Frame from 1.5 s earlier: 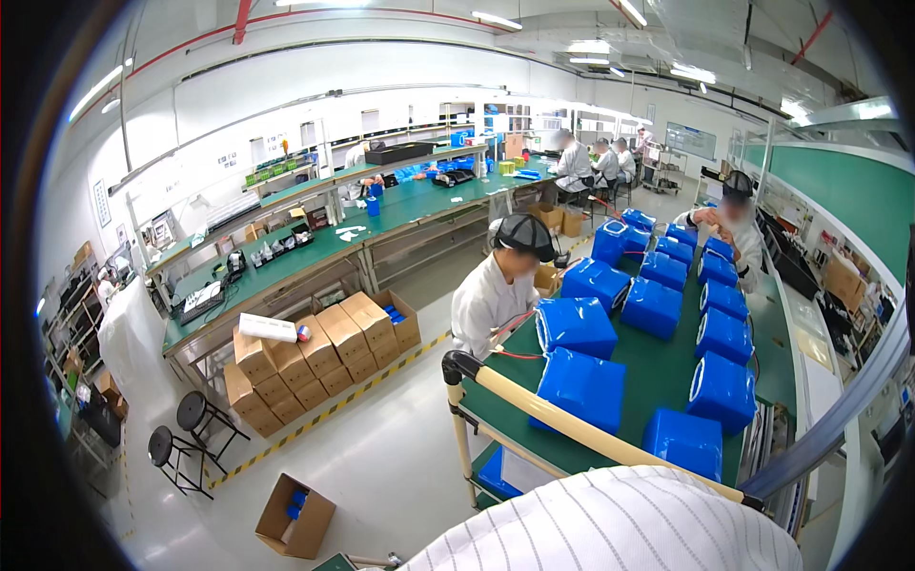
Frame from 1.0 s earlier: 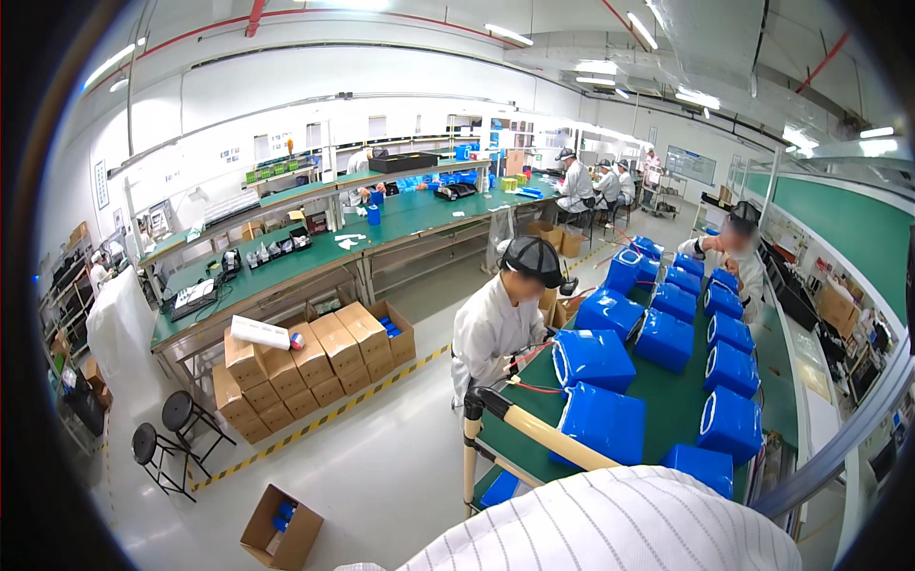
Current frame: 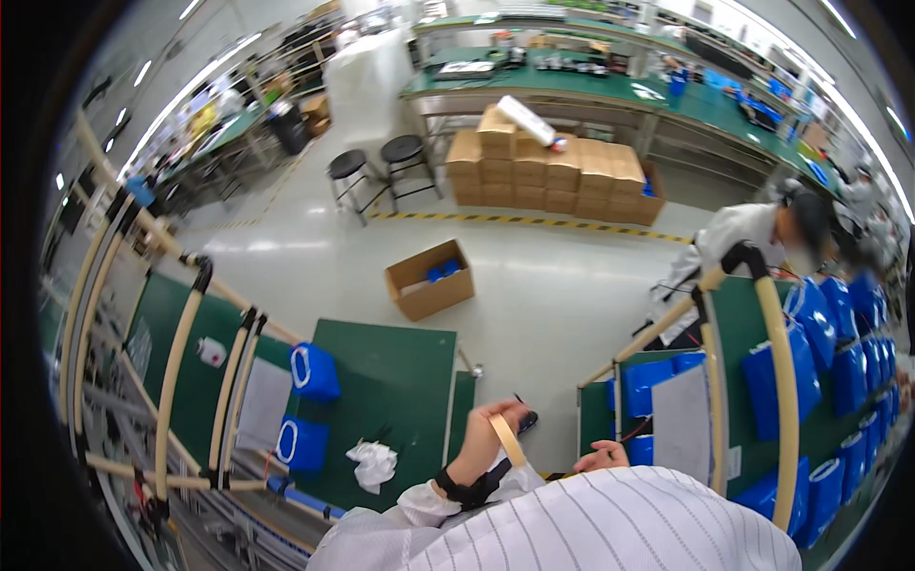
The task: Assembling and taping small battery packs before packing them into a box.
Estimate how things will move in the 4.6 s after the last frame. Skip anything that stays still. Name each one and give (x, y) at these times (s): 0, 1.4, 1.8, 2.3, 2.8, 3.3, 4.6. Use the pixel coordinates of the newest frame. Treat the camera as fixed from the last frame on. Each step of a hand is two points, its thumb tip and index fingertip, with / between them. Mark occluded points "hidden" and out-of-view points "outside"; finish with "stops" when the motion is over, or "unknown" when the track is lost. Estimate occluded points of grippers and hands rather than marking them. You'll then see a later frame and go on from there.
roll of beige masking tape: (508, 440) (408, 381) (531, 344) (521, 283) (491, 211) (560, 171) (658, 133)
left hand: (519, 411)/(524, 408) (392, 372)/(401, 369) (520, 324)/(538, 329) (498, 287)/(502, 279) (475, 218)/(470, 206) (549, 171)/(545, 169) (647, 128)/(647, 125)
right hand: (601, 448)/(593, 448) (612, 436)/(602, 441) (588, 396)/(585, 386) (519, 292)/(518, 291) (491, 226)/(492, 219) (558, 179)/(560, 177) (652, 133)/(659, 132)

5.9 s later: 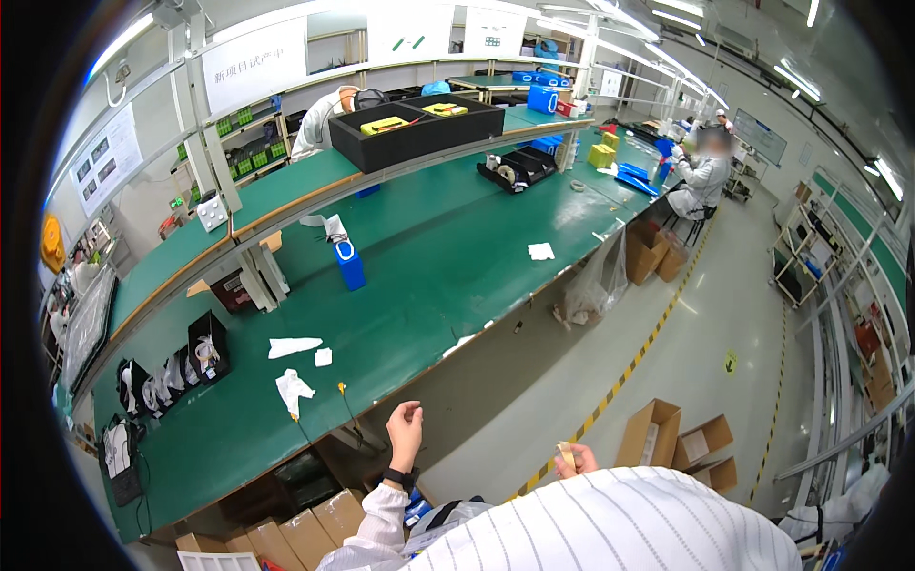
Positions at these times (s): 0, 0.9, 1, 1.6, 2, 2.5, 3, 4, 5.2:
roll of beige masking tape: (568, 455) (508, 295) (506, 294) (507, 299) (496, 299) (482, 300) (461, 310) (340, 458) (350, 416)
small blue battery pack with wires: (349, 266) (349, 266) (349, 266) (347, 261) (348, 262) (361, 307) (372, 336) stops
small folded white tissue: (323, 357) (323, 357) (323, 357) (323, 357) (323, 357) (323, 357) (323, 357) (323, 357) (365, 314)
short black wire sleeve: hidden (435, 320) (429, 320) (410, 321) stops
left hand: (417, 409)/(416, 403) (439, 342)/(438, 344) (431, 340)/(430, 342) (362, 284)/(334, 286) (365, 278)/(344, 284) (382, 324)/(358, 333) (399, 353)/(373, 364) (328, 453)/(334, 450) (336, 417)/(343, 413)
right hand: (555, 462)/(563, 453) (505, 297)/(505, 294) (502, 296)/(502, 294) (508, 303)/(507, 301) (506, 298)/(505, 297) (481, 301)/(479, 300) (460, 312)/(458, 312) (342, 382)/(334, 367) (373, 323)/(371, 322)

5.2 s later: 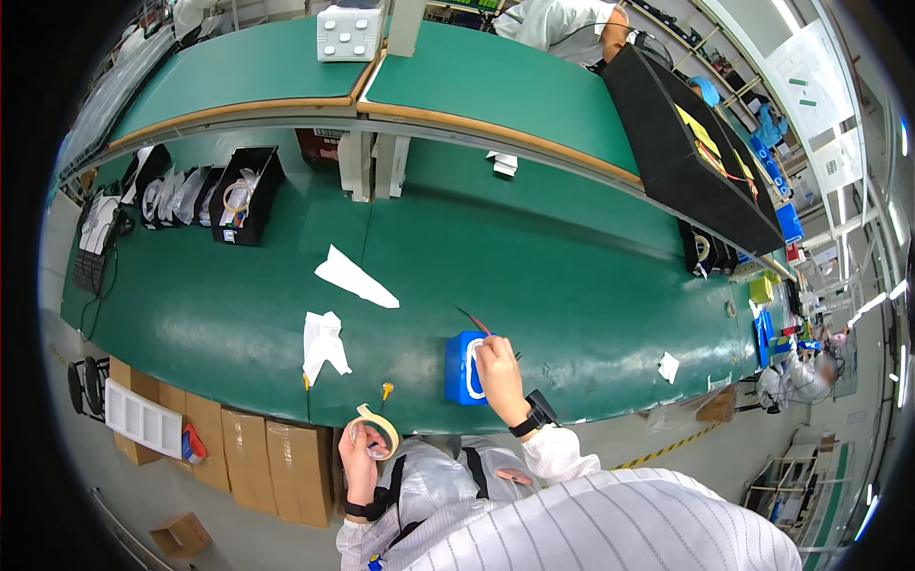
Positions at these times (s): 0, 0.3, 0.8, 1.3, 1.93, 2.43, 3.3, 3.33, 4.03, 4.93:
small folded white tissue: (479, 347) (478, 365) (486, 402) (492, 416) (466, 364) (483, 375) (476, 379) (476, 380) (495, 405) (475, 407)
right hand: (479, 357)/(478, 354) (482, 368)/(483, 365) (489, 392)/(486, 386) (493, 409)/(486, 402) (475, 375)/(471, 367) (492, 378)/(487, 372) (494, 391)/(495, 391) (495, 391)/(495, 391) (494, 407)/(492, 401) (480, 411)/(475, 406)

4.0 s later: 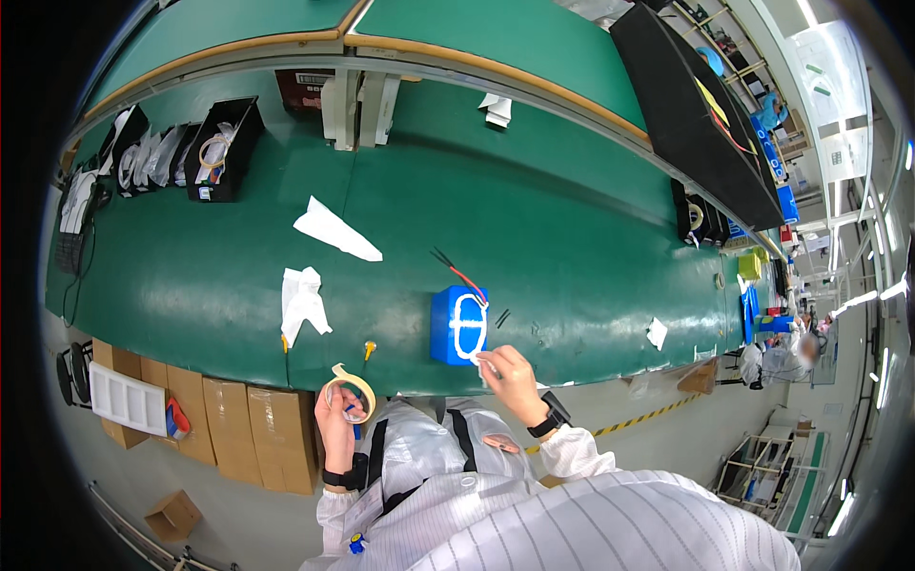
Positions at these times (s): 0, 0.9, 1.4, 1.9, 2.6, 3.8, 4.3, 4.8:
roll of beige masking tape: (352, 395) (346, 395) (339, 399) (341, 403) (388, 434) (398, 438) (368, 433) (334, 445)
small folded white tissue: (485, 365) (464, 367) (519, 281) (470, 279) (491, 294) (477, 347) (472, 338) (444, 369)
left hand: (334, 386)/(344, 382) (329, 384)/(340, 381) (323, 388)/(332, 384) (326, 391)/(337, 389) (374, 424)/(387, 431) (385, 431)/(396, 436) (355, 423)/(365, 428) (320, 434)/(330, 433)
right hand: (484, 367)/(482, 361) (469, 371)/(463, 366) (516, 280)/(515, 276) (477, 294)/(472, 286) (503, 290)/(499, 281) (489, 348)/(486, 339) (482, 354)/(488, 346) (453, 368)/(455, 367)

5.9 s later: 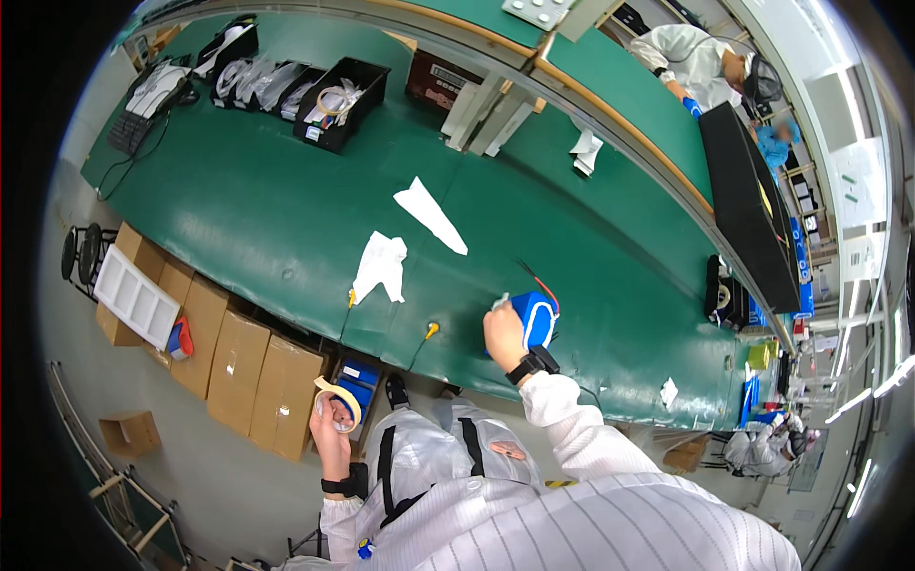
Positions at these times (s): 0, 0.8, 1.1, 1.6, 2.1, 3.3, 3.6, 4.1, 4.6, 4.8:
roll of beige masking tape: (337, 407) (371, 382) (462, 374) (581, 356) (544, 314) hidden hidden hidden hidden hidden
small blue battery pack with wires: (533, 321) (533, 321) (533, 321) (533, 321) (517, 326) (485, 335) stops
small folded white tissue: (500, 301) (405, 234) stops
crumpled white tissue: (380, 267) (380, 267) (380, 267) (380, 267) (380, 267) (366, 268) (381, 283) (387, 298) (370, 297) (383, 287)
left hand: (321, 397)/(331, 395) (351, 370)/(366, 364) (447, 359)/(459, 347) (499, 334)/(475, 294) (511, 357)/(493, 312) (368, 291)/(366, 276) (366, 280)/(368, 274) (362, 268)/(360, 281) (352, 283)/(353, 287) (363, 271)/(368, 279)
right hand: (493, 325)/(495, 323) (412, 369)/(404, 358) (474, 381)/(472, 355) (575, 350)/(569, 349) (531, 306)/(519, 306) (562, 339)/(550, 343) (563, 312)/(553, 315) (561, 337)/(555, 338) (562, 341)/(560, 339) (563, 348)/(561, 347)

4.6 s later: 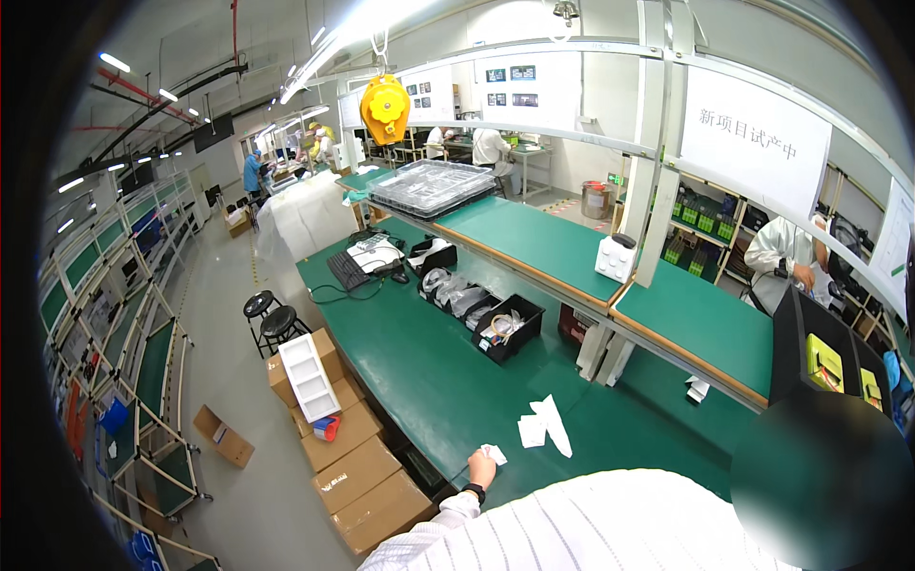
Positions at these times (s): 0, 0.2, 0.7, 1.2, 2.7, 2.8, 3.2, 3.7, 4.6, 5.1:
roll of beige masking tape: hidden hidden (663, 533) (633, 517) (679, 533) (670, 539) (643, 543) (643, 544) (621, 544) (622, 544)
crumpled white tissue: (493, 454) (505, 451) (524, 452) stops
left hand: (488, 449)/(487, 453) (499, 444)/(500, 452) (493, 438)/(477, 429) (596, 520)/(607, 511) (607, 527)/(612, 528) (606, 529)/(612, 528) (604, 537)/(610, 538) stops
right hand: (641, 549)/(641, 547) (642, 557)/(641, 557) (645, 524)/(645, 522) (622, 515)/(625, 515) (657, 533)/(666, 536) (648, 537)/(659, 540) (623, 543)/(635, 546) (632, 543)/(633, 545) (628, 535)/(624, 537) (626, 533)/(623, 535)

